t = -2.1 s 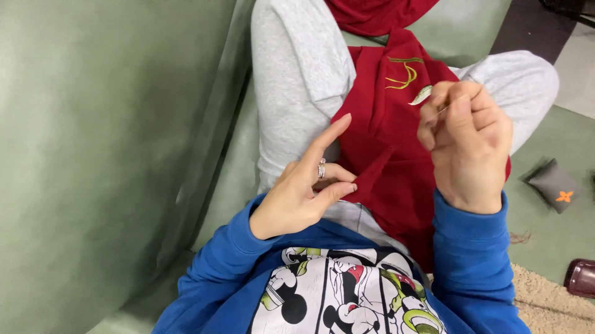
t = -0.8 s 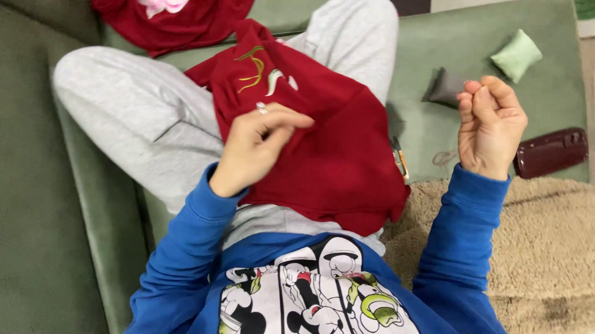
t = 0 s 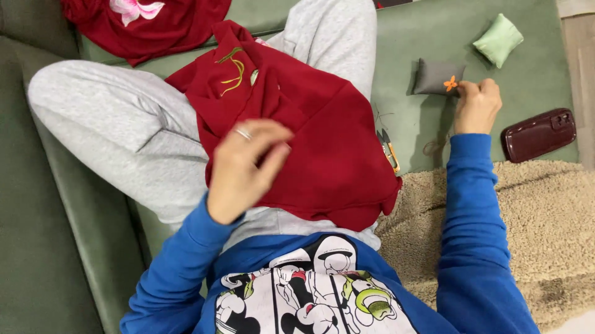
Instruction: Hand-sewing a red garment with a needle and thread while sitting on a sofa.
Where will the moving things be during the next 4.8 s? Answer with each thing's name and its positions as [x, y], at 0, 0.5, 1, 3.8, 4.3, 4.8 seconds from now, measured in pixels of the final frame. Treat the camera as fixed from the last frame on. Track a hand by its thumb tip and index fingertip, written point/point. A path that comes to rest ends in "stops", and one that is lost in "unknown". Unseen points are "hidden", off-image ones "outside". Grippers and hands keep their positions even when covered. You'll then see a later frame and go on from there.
red embroidered garment: [311, 139] [293, 135] [286, 125] [309, 141] [294, 125] [304, 161]
left hand: [286, 147]/[290, 135] [329, 193]/[330, 193] [333, 180]/[337, 173] [305, 134]/[292, 102] [225, 61]/[209, 65] [313, 113]/[326, 108]
right hand: [463, 87]/[466, 83] [361, 196]/[353, 188] [364, 167]/[360, 159] unknown

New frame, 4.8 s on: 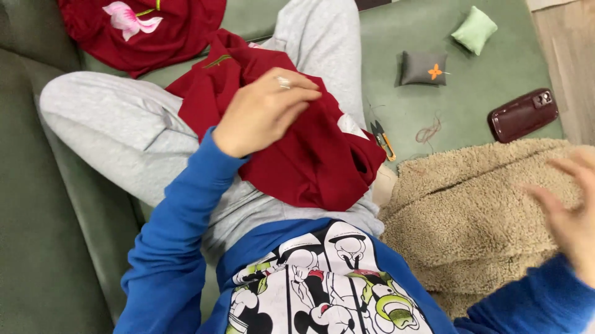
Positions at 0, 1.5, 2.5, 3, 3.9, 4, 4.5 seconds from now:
red embroidered garment: [297, 148] [260, 112] [256, 113] [259, 113] [263, 111] stops
left hand: [303, 103]/[315, 96] [318, 148]/[317, 154] [316, 157]/[319, 154] [317, 155]/[324, 151] [309, 153]/[312, 149] [311, 155]/[314, 150] [333, 157]/[330, 148]
right hand: [508, 178]/[528, 155] [340, 151]/[336, 151] [323, 145]/[321, 145] [316, 145]/[320, 146] [366, 138]/[365, 144] [378, 139]/[376, 147] [502, 133]/[501, 140]

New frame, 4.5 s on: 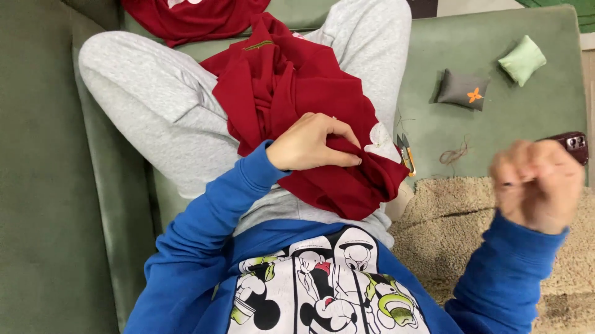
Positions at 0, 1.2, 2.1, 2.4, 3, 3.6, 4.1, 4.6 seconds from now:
red embroidered garment: [302, 102] [302, 105] [313, 127] [294, 117] [317, 130] [267, 138] [264, 103] [298, 126]
left hand: [359, 161]/[358, 152] [357, 150]/[352, 151] [234, 111]/[237, 113] [272, 128]/[274, 135] [166, 174]/[182, 158] [148, 218]/[166, 203] [232, 172]/[248, 162] [263, 135]/[263, 135]
right hand: [542, 169]/[536, 176] [397, 168]/[399, 136] [428, 132]/[429, 129] [309, 145]/[310, 103] [535, 82]/[521, 94] [376, 61]/[381, 29] [262, 175]/[253, 155] [358, 128]/[362, 135]

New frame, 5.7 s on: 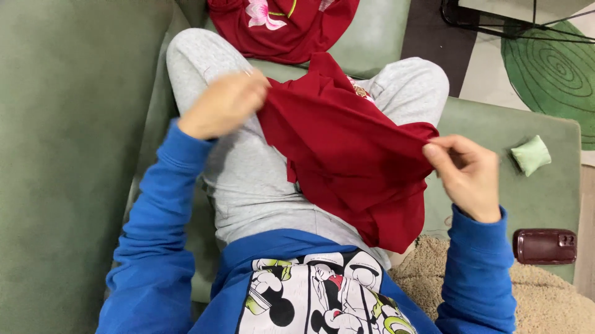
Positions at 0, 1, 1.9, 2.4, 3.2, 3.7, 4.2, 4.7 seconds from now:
red embroidered garment: [349, 148] [348, 155] [355, 146] [351, 170] [341, 137] [358, 164] [345, 157] [339, 150]
left hand: [259, 91]/[258, 92] [298, 122]/[297, 117] [179, 86]/[178, 88] [376, 142]/[378, 135] [395, 168]/[403, 170] [286, 90]/[299, 94] [168, 33]/[174, 32] [294, 105]/[310, 98]
right hand: [427, 148]/[424, 147] [480, 155]/[474, 164] [544, 126]/[535, 134] [404, 176]/[405, 154] [425, 187]/[424, 179] [474, 185]/[470, 185] [572, 183]/[563, 188] [316, 115]/[317, 98]

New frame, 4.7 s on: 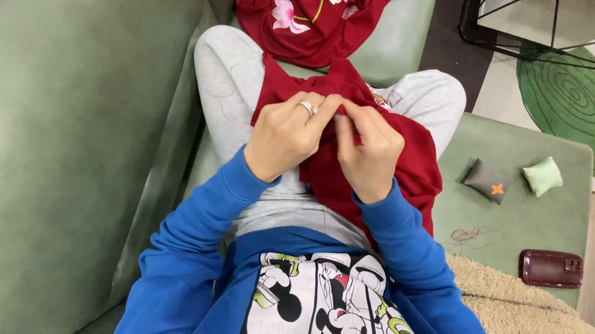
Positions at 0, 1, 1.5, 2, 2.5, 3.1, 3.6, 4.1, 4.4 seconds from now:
red embroidered garment: [358, 148] [371, 146] [372, 146] [380, 154] [385, 140] stops
orange-handled thread snips: hidden hidden hidden hidden [432, 222] [428, 224] [519, 274] outside [554, 281]
left hand: [320, 101]/[335, 95] [281, 62]/[305, 56] [284, 57]/[288, 56] [337, 145]/[352, 130] [414, 198]/[435, 174] [411, 222]/[441, 175] [412, 205]/[460, 167] outside [520, 208]/[557, 225]
right hand: [339, 113]/[342, 96] [521, 150]/[510, 146] [561, 160]/[557, 152] [575, 110]/[572, 106] [432, 221]/[442, 219] [418, 217]/[423, 211] [487, 229]/[477, 236] outside [541, 275]/[540, 272]

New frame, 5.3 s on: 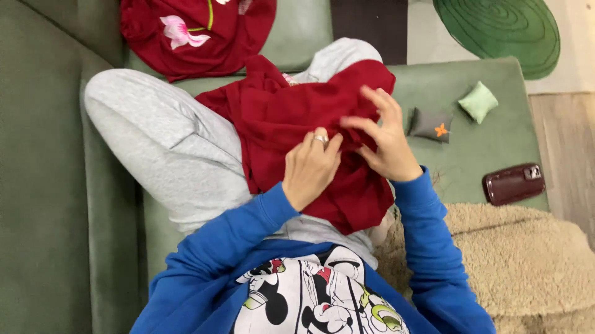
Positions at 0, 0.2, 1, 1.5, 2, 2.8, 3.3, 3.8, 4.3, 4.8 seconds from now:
red embroidered garment: [307, 125] [299, 132] [292, 163] [269, 175] [370, 137] stops
light green pincushion: [478, 102] [478, 102] [478, 102] [478, 102] [478, 102] [469, 119] [468, 118] [462, 119] [490, 115] [490, 115]
sewing needle: [456, 132] [456, 132] [456, 132] [454, 134] [453, 135] [485, 116] hidden hidden hidden hidden
left hand: [340, 153]/[340, 136] [340, 180]/[318, 164] [106, 278]/[118, 248] [81, 187]/[58, 169] [311, 149]/[313, 113] [378, 146]/[390, 122] [405, 144]/[412, 136] [400, 145]/[403, 139] [435, 176]/[438, 171] [418, 195]/[419, 191]
right hand: [351, 138]/[350, 122] [346, 139]/[354, 136] [291, 184]/[282, 176] [418, 143]/[422, 137] [461, 120]/[463, 119] [496, 113]/[498, 113] [491, 114]/[497, 119] [481, 113]/[484, 114] [451, 160]/[450, 167] [443, 179]/[443, 183]

